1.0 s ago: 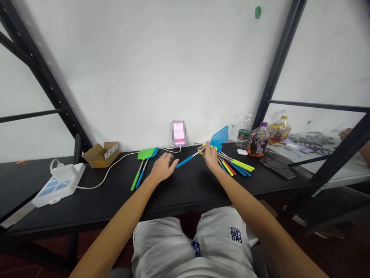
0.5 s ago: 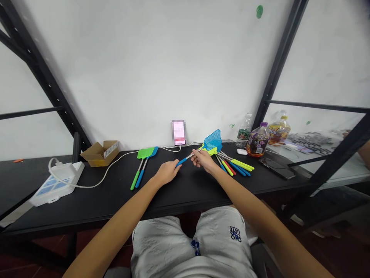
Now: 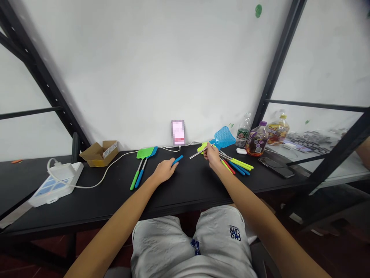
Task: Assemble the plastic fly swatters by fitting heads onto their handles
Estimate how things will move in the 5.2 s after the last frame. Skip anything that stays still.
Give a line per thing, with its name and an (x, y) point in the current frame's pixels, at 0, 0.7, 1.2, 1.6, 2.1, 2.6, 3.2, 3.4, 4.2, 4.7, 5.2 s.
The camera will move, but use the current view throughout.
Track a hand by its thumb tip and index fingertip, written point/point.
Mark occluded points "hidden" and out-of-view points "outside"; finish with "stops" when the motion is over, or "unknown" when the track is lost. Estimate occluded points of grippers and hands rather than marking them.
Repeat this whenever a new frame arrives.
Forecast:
blue fly swatter head: (224, 137) (180, 152) (177, 159) (177, 163) (182, 166) (182, 166) (182, 166) (182, 166) (179, 166) (186, 168) (204, 137)
blue handle grip: (177, 160) (162, 152) (167, 155) (167, 157) (174, 161) (175, 161) (176, 162) (176, 163) (171, 156) (171, 159) (171, 161)
thin metal rod: (199, 153) (192, 158) (190, 162) (193, 158) (210, 153) (195, 153) (193, 153) (193, 154) (179, 148) (179, 149) (182, 152)
left hand: (178, 164)/(174, 166) (164, 154)/(165, 156) (169, 156)/(168, 161) (168, 159)/(166, 163) (176, 162)/(173, 167) (179, 163)/(172, 169) (179, 163)/(174, 169) (180, 164)/(175, 168) (173, 158)/(174, 154) (173, 157)/(174, 157) (174, 160)/(176, 160)
right hand: (207, 141)/(206, 149) (192, 159)/(196, 163) (189, 163)/(196, 168) (190, 158)/(197, 163) (206, 142)/(205, 151) (209, 139)/(204, 148) (204, 142)/(200, 148) (201, 143)/(198, 150) (179, 168)/(180, 160) (187, 167)/(190, 163) (202, 142)/(208, 145)

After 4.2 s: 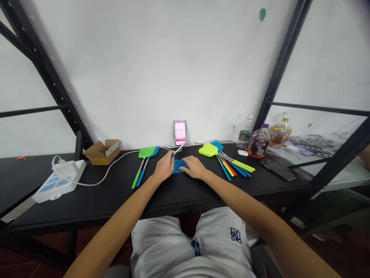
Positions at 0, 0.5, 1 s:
blue fly swatter head: (180, 166) (187, 168) (206, 138)
right hand: (180, 168)/(181, 160) (189, 167)/(191, 163) (204, 143)/(209, 145)

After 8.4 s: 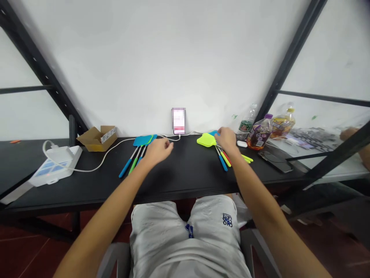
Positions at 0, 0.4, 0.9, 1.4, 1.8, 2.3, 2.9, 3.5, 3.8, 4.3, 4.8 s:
neon yellow fly swatter head: (206, 140) (207, 139) (199, 131) (216, 127) (205, 140) (194, 141) (191, 142) (188, 139) (188, 138) (189, 143) (189, 142)
metal handle with yellow grip: (247, 159) (247, 159) (218, 152) (185, 144) (160, 155) (154, 159) (153, 161) stops
left hand: (172, 144)/(168, 148) (181, 151)/(179, 155) (183, 151)/(181, 155) (189, 150)/(185, 141) (184, 149)/(185, 146) (181, 148)/(176, 154) (180, 147)/(174, 154) (178, 146)/(173, 152) (178, 146)/(173, 152) (178, 149)/(179, 152) (179, 149)/(180, 153)

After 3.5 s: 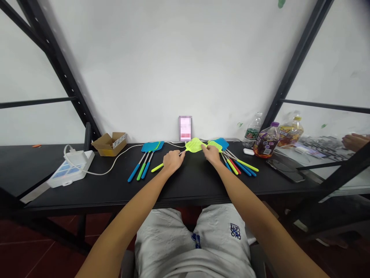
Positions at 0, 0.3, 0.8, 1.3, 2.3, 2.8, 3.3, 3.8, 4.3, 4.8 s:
neon yellow fly swatter head: (195, 145) (195, 145) (195, 149) (195, 149) (195, 147) (197, 148) (201, 149) stops
left hand: (185, 152)/(180, 158) (185, 152)/(180, 158) (185, 155)/(185, 158) (186, 155)/(186, 159) (186, 154)/(184, 158) (187, 156)/(186, 159) (190, 156)/(188, 159) (189, 156)/(187, 160) (191, 157)/(188, 160) (192, 157)/(186, 162)
right hand: (202, 145)/(205, 153) (202, 145)/(205, 151) (203, 147)/(204, 152) (203, 147)/(205, 151) (202, 147)/(205, 150) (205, 144)/(204, 148) (208, 139)/(207, 147) (207, 149)/(206, 144) (208, 151)/(206, 148) (209, 149)/(207, 148)

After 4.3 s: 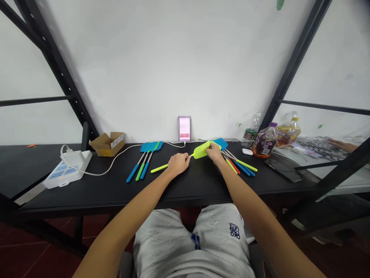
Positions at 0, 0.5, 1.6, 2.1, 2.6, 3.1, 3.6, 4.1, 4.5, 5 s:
neon yellow fly swatter head: (202, 150) (201, 148) (194, 152) (197, 154) stops
metal handle with yellow grip: (161, 168) (160, 166) (160, 165) (164, 162) (187, 155) stops
right hand: (207, 151)/(205, 148) (208, 149)/(206, 148) (193, 153)/(194, 159) (191, 153)/(194, 160) (203, 140)/(204, 148) (202, 141)/(202, 146) (210, 142)/(208, 146) (206, 142)/(206, 146) (203, 142)/(203, 146) (195, 147)/(192, 151)

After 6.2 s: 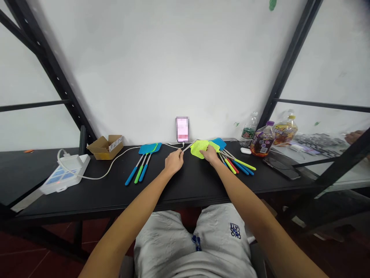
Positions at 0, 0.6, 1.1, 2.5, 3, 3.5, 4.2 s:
neon yellow fly swatter head: (199, 149) (206, 142) (207, 143) (146, 148) stops
metal handle with yellow grip: (183, 151) (179, 154) (163, 162) (137, 157) (133, 165) (129, 174) (129, 174)
neon yellow fly swatter: (213, 147) hidden hidden (206, 144) (203, 138) (213, 140) (229, 138)
left hand: (182, 154)/(182, 155) (180, 154)/(181, 156) (179, 156)/(181, 159) (137, 162)/(134, 164) (150, 155)/(145, 158) (193, 159)/(193, 161) (187, 157)/(187, 159)
right hand: (199, 150)/(202, 148) (211, 142)/(209, 142) (208, 141)/(210, 143) (219, 151)/(217, 149) (194, 145)/(193, 144) (201, 145)/(201, 151) (217, 137)/(215, 145)

